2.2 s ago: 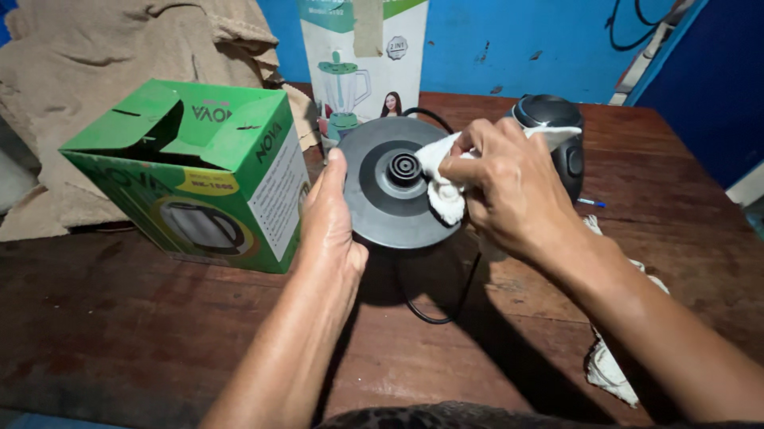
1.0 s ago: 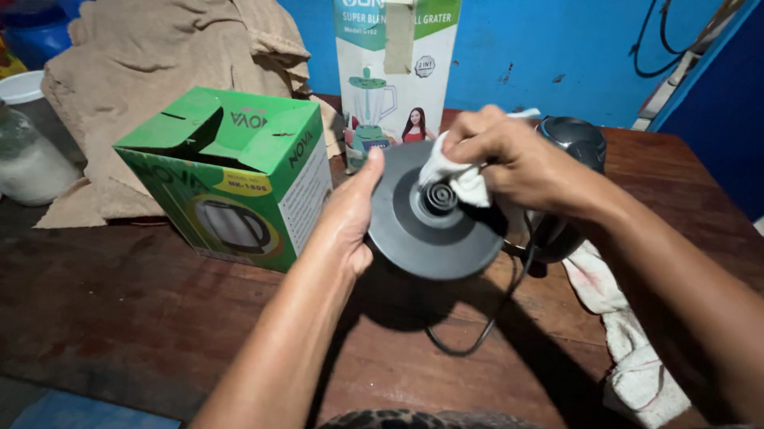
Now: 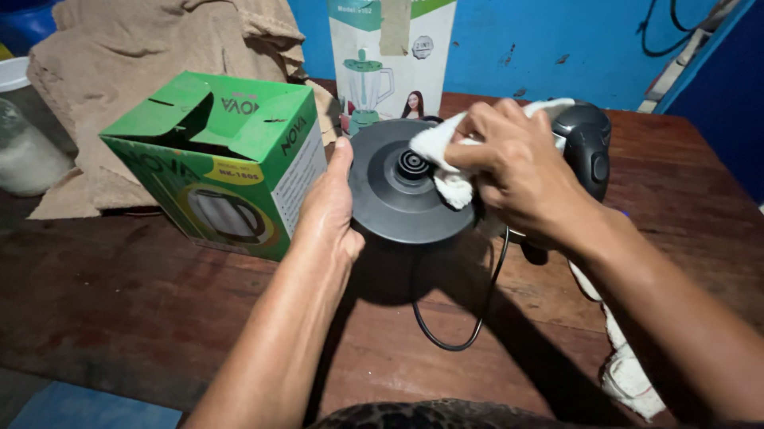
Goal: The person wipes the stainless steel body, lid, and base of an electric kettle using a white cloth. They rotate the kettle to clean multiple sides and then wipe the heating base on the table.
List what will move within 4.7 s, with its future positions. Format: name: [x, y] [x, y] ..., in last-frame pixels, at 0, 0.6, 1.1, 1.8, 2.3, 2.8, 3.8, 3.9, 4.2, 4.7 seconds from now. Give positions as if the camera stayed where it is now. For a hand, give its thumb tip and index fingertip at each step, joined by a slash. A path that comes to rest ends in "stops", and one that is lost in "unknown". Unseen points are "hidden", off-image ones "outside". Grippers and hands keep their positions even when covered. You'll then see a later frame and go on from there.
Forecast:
round black kettle heating base with cord: [409, 180] [399, 174] [393, 160] [397, 141] [393, 148] [399, 164] [392, 153] [387, 155] [408, 161] [418, 181]
white cloth: [454, 157] [494, 199] [436, 190] [428, 163] [416, 166] [443, 200] [398, 224] [412, 220] [483, 181] [481, 165]
left hand: [344, 137]/[373, 143] [321, 147]/[347, 145] [346, 157]/[375, 149] [349, 151]/[384, 140] [345, 160]/[379, 150] [353, 156]/[387, 151] [325, 161]/[360, 145] [320, 160]/[352, 140] [333, 168]/[367, 150] [366, 150]/[389, 150]
right hand: [475, 167]/[443, 169] [511, 176]/[490, 117] [425, 206]/[411, 176] [400, 189]/[374, 158] [406, 203]/[379, 175] [418, 159]/[413, 147] [409, 214]/[390, 187] [427, 209]/[408, 185] [473, 150]/[475, 127] [470, 119]/[454, 134]

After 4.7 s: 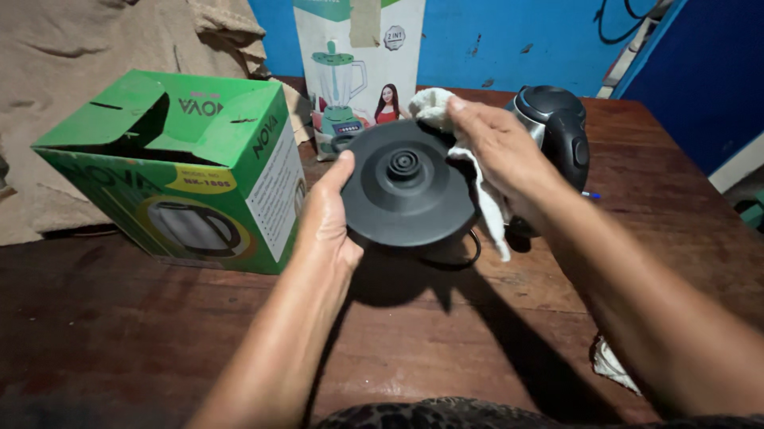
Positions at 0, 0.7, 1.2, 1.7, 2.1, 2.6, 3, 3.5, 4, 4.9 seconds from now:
round black kettle heating base with cord: [403, 180] [404, 170] [413, 175] [433, 221] [452, 238] [431, 226] [421, 222] [447, 239] [451, 243] [423, 223]
white cloth: [468, 161] [473, 181] [483, 165] [461, 161] [439, 161] [449, 156] [449, 153] [441, 163] [437, 165] [465, 156]
left hand: [347, 150]/[371, 149] [348, 151]/[362, 148] [356, 145]/[372, 145] [391, 170]/[410, 181] [406, 179]/[423, 185] [390, 178]/[410, 184] [378, 176]/[397, 183] [406, 184]/[425, 186] [414, 185]/[432, 185] [384, 173]/[401, 179]
right hand: [455, 114]/[438, 130] [480, 127]/[458, 129] [458, 115]/[438, 126] [438, 151]/[425, 153] [436, 158]/[427, 154] [447, 157]/[441, 148] [446, 151]/[444, 146] [438, 161]/[430, 154] [440, 163]/[432, 155] [463, 154]/[456, 151]

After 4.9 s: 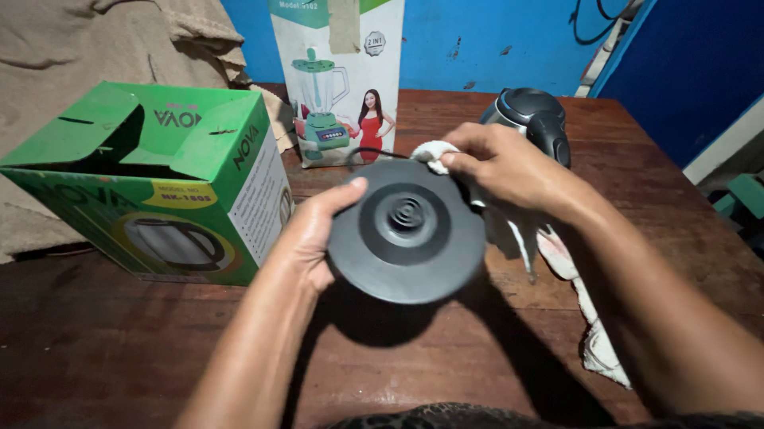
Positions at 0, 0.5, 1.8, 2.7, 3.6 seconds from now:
round black kettle heating base with cord: [406, 230] [432, 245] [427, 241] [413, 221] [426, 177]
white cloth: [444, 161] [427, 162] [437, 164] [453, 163] [514, 218]
left hand: [363, 182]/[381, 186] [392, 188]/[411, 189] [385, 186]/[403, 187] [365, 175]/[383, 176] [359, 160]/[375, 156]
right hand: [441, 159]/[434, 156] [425, 164]/[416, 161] [440, 165]/[432, 161] [453, 163]/[446, 153] [490, 126]/[475, 141]

